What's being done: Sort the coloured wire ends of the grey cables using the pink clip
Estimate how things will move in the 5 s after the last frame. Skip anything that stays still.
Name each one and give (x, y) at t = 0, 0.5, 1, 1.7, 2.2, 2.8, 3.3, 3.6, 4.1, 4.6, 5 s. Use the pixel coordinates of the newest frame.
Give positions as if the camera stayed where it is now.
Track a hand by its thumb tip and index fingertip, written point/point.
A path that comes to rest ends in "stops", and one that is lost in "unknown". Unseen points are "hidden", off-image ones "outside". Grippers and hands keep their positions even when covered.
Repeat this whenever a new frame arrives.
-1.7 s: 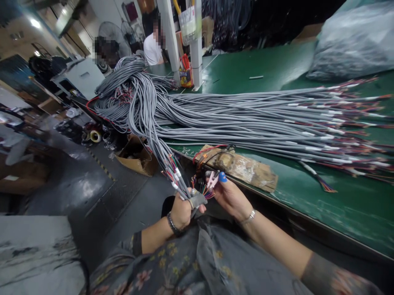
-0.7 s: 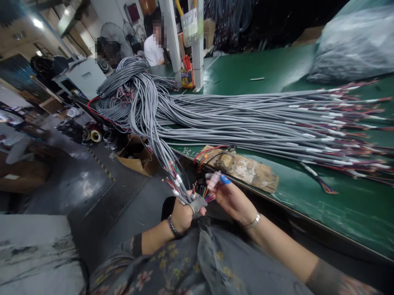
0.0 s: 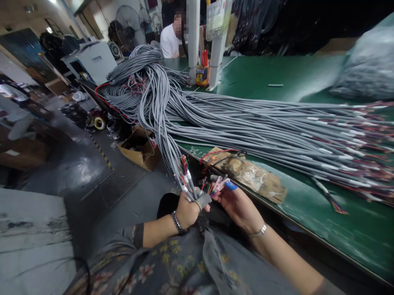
left hand: (211, 194)/(207, 205) (213, 196)/(208, 209) (211, 199)/(205, 211) (215, 201)/(208, 213) (209, 197)/(205, 209) (213, 194)/(206, 205) (211, 197)/(205, 207) (210, 200)/(206, 211) (216, 203)/(208, 212) (213, 201)/(208, 211) (208, 197)/(204, 207)
right hand: (225, 179)/(214, 183) (225, 179)/(215, 180) (223, 197)/(211, 196) (210, 198)/(211, 201) (227, 186)/(215, 190) (228, 177)/(213, 184) (229, 180)/(212, 185) (214, 199)/(211, 200) (212, 199)/(211, 202) stops

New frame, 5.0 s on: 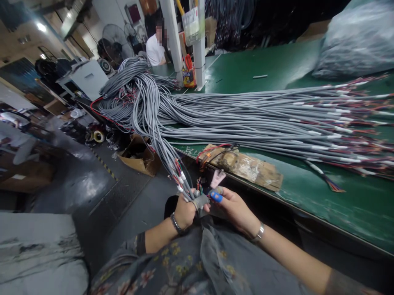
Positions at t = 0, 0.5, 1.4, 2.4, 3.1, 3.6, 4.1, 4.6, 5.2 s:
left hand: (208, 195)/(206, 206) (212, 193)/(208, 204) (210, 196)/(208, 206) (210, 194)/(209, 205) (216, 201)/(211, 211) (210, 195)/(208, 205) (215, 193)/(211, 201) (211, 196)/(209, 205) (211, 192)/(208, 202)
right hand: (211, 194)/(214, 200) (222, 175)/(212, 183) (223, 172)/(213, 177) (225, 176)/(212, 183) (209, 197)/(212, 201) (225, 180)/(216, 187) (222, 170)/(212, 175) (223, 175)/(212, 179) (225, 173)/(210, 177)

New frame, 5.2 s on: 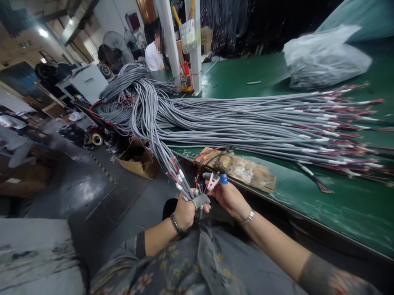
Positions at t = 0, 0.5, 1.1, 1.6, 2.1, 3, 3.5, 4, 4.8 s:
bunch of grey cables with coloured wire ends: (180, 181) (181, 181) (180, 182) (180, 182) (178, 182) (180, 185) (178, 191) (169, 189) (185, 185)
left hand: (208, 194)/(205, 204) (209, 195)/(206, 204) (206, 193)/(205, 203) (206, 193)/(206, 203) (205, 194)/(203, 204) (209, 201)/(208, 198) (216, 221)/(219, 212) (187, 199)/(195, 198) (210, 201)/(205, 204)
right hand: (221, 175)/(207, 179) (222, 172)/(209, 178) (214, 178)/(210, 184) (219, 175)/(207, 182) (224, 174)/(209, 184) (220, 200)/(218, 205) (221, 215)/(219, 216) (210, 212)/(209, 214) (208, 201)/(211, 207)

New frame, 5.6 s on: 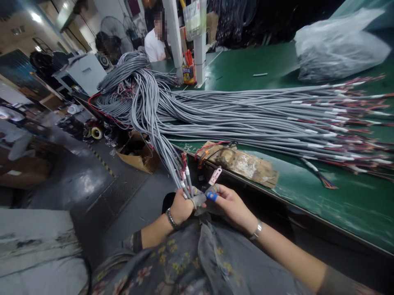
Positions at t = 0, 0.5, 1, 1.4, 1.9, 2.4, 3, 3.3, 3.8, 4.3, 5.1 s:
bunch of grey cables with coloured wire ends: (183, 179) (184, 177) (185, 179) (191, 183) (182, 177) (193, 185) (196, 186) (190, 179) (193, 169) (195, 171) (192, 175)
left hand: (210, 196)/(202, 201) (209, 189)/(203, 198) (209, 192)/(203, 198) (215, 202)/(206, 204) (206, 189)/(202, 196) (216, 203)/(205, 206) (217, 208)/(207, 209) (209, 199)/(201, 203) (213, 190)/(205, 192) (213, 192)/(206, 195) (214, 196)/(206, 198)
right hand: (206, 194)/(208, 197) (209, 192)/(209, 196) (209, 193)/(210, 197) (206, 197)/(209, 199) (207, 197)/(209, 199) (209, 196)/(207, 195) (209, 189)/(213, 193) (221, 177)/(217, 185) (217, 168)/(212, 177) (218, 170)/(211, 174) (221, 169)/(210, 177)

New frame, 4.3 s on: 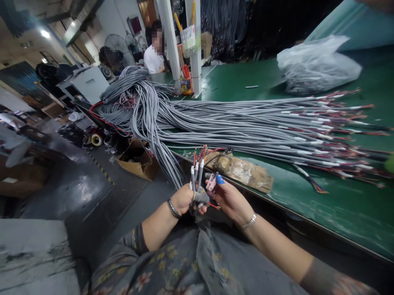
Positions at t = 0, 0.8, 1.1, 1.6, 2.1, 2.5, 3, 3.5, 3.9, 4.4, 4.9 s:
bunch of grey cables with coloured wire ends: (193, 177) (191, 181) (189, 179) (191, 178) (186, 181) stops

